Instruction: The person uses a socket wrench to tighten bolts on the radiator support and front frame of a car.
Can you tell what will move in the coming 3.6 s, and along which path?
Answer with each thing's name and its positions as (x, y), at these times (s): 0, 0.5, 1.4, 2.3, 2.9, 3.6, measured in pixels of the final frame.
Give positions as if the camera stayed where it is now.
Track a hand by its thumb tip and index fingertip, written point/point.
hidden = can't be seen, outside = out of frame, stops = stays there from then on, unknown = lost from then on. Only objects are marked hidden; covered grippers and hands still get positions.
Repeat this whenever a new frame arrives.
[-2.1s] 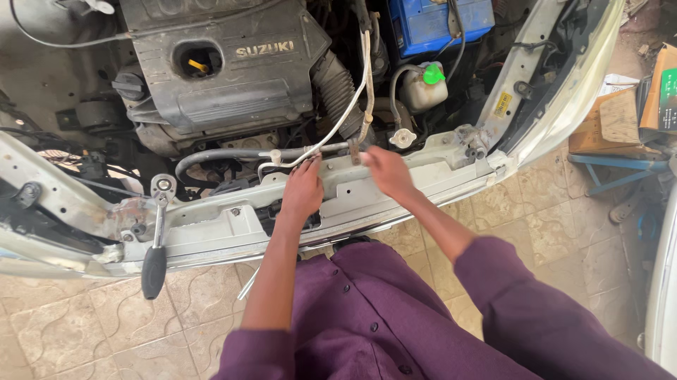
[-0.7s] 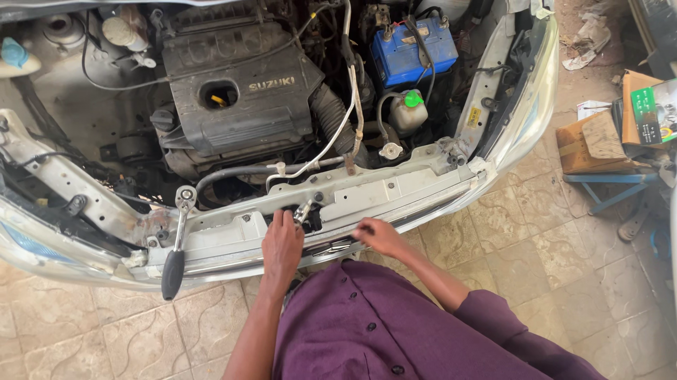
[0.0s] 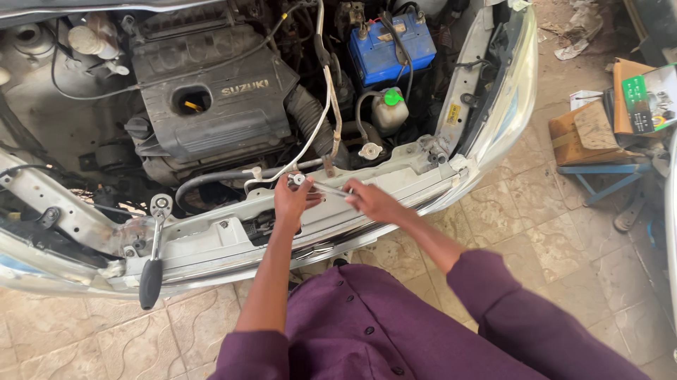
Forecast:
long chrome socket wrench: (334, 191) (339, 178) (343, 177) (337, 177) (328, 199) (313, 212)
right hand: (345, 198)/(347, 196) (351, 179)/(352, 176) (351, 176)/(351, 172) (352, 180)/(349, 178) (332, 209)/(338, 207) (311, 219)/(313, 223)

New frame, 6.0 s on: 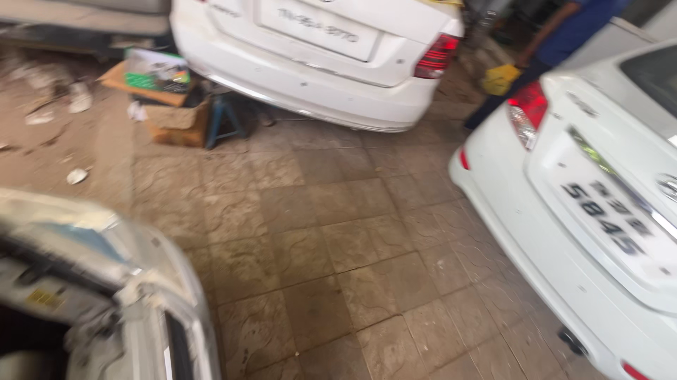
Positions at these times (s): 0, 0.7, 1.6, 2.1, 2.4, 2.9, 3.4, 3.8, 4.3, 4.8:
left hand: (181, 353)/(168, 362) outside outside outside outside outside outside outside outside outside
right hand: (252, 345)/(251, 337) outside/(196, 379) outside outside outside (158, 373)/(171, 356) (134, 372)/(145, 355) (138, 371)/(145, 356) (144, 377)/(155, 357) (170, 374)/(176, 367)

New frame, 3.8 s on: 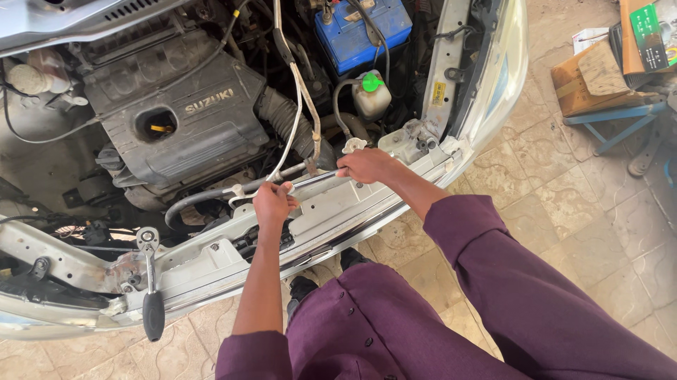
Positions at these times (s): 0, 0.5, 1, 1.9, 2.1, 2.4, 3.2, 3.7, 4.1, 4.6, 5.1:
long chrome socket wrench: (328, 175) (326, 181) (327, 196) (325, 174) (322, 169) (323, 176) (322, 175) (326, 188) (327, 197) (328, 198) (328, 204)
left hand: (289, 182)/(285, 192) (281, 181)/(281, 191) (282, 182)/(283, 189) (290, 186)/(282, 198) (287, 185)/(280, 197) (290, 186)/(281, 197) (275, 187)/(275, 193) (280, 187)/(276, 196) stops
right hand: (338, 174)/(345, 171) (336, 181)/(348, 179) (342, 199)/(346, 199) (332, 173)/(344, 169) (330, 168)/(342, 166) (332, 174)/(341, 169) (331, 174)/(337, 170) (332, 192)/(343, 190) (332, 201)/(342, 201) (328, 204)/(343, 206) (328, 209)/(346, 216)

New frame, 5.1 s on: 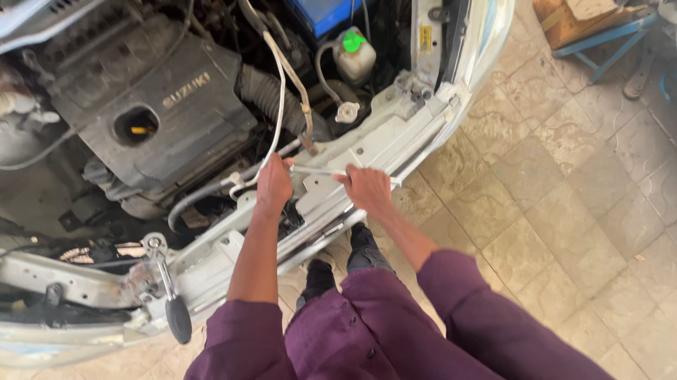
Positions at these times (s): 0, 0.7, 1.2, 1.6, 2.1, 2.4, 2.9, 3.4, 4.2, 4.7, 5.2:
long chrome socket wrench: (334, 172) (333, 150) (334, 164) (337, 174) (335, 177) (335, 179) (339, 159) (339, 168) (342, 178) (342, 178) (348, 146)
left hand: (286, 164)/(281, 167) (290, 159)/(283, 170) (292, 159)/(281, 170) (292, 160)/(283, 169) (291, 161)/(280, 166) (288, 166)/(276, 173) (301, 171)/(289, 174) (294, 165)/(283, 169) (290, 167)/(288, 168) (292, 162)/(282, 167) (301, 152)/(292, 159)
right hand: (336, 175)/(354, 181) (336, 154)/(352, 149) (335, 167)/(351, 167) (335, 177)/(352, 181) (332, 178)/(349, 182) (330, 182)/(349, 187) (341, 161)/(355, 154) (338, 172)/(354, 174) (342, 181)/(355, 190) (337, 182)/(354, 188) (349, 149)/(363, 148)

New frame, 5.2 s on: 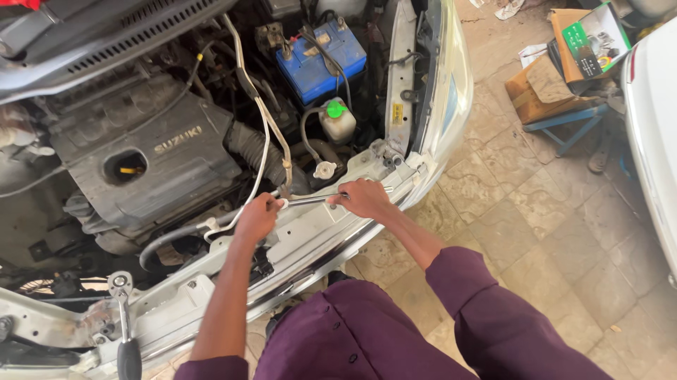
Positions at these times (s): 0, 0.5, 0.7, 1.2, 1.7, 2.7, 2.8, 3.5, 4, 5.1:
long chrome socket wrench: (328, 197) (331, 196) (330, 201) (333, 213) (334, 192) (335, 188) (335, 187) (335, 188) (336, 185) (330, 171)
left hand: (283, 200)/(275, 206) (285, 197)/(278, 202) (286, 198)/(279, 202) (291, 199)/(283, 200) (298, 196)/(287, 204) (295, 193)/(288, 206) (294, 193)/(287, 205) (303, 195)/(287, 199) (316, 195)/(299, 200) (311, 186)/(297, 199)
right hand: (328, 201)/(343, 200) (329, 199)/(343, 198) (329, 204)/(344, 204) (332, 217)/(346, 219) (336, 199)/(350, 192) (339, 194)/(349, 186) (339, 192)/(349, 185) (340, 193)/(351, 183) (340, 193)/(346, 186) (340, 179)/(339, 173)

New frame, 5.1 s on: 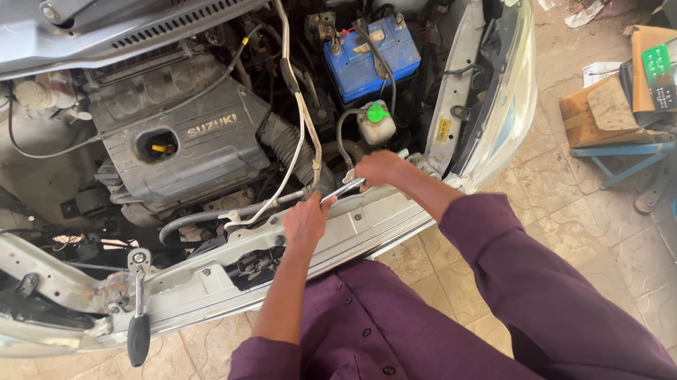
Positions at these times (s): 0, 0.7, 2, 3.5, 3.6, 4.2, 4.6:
long chrome socket wrench: (355, 183) (354, 210) (353, 186) (357, 200) (353, 190) (357, 204) (358, 223)
left hand: (334, 198)/(317, 206) (336, 210)/(312, 199) (319, 184)/(309, 190) (316, 190)/(309, 190) (311, 188)/(306, 192) (320, 193)/(316, 194) (325, 194)/(318, 199)
right hand: (365, 192)/(363, 185) (353, 218)/(368, 211) (356, 193)/(369, 187) (361, 207)/(364, 199) (363, 194)/(360, 189) (365, 210)/(371, 206) (359, 232)/(365, 227)

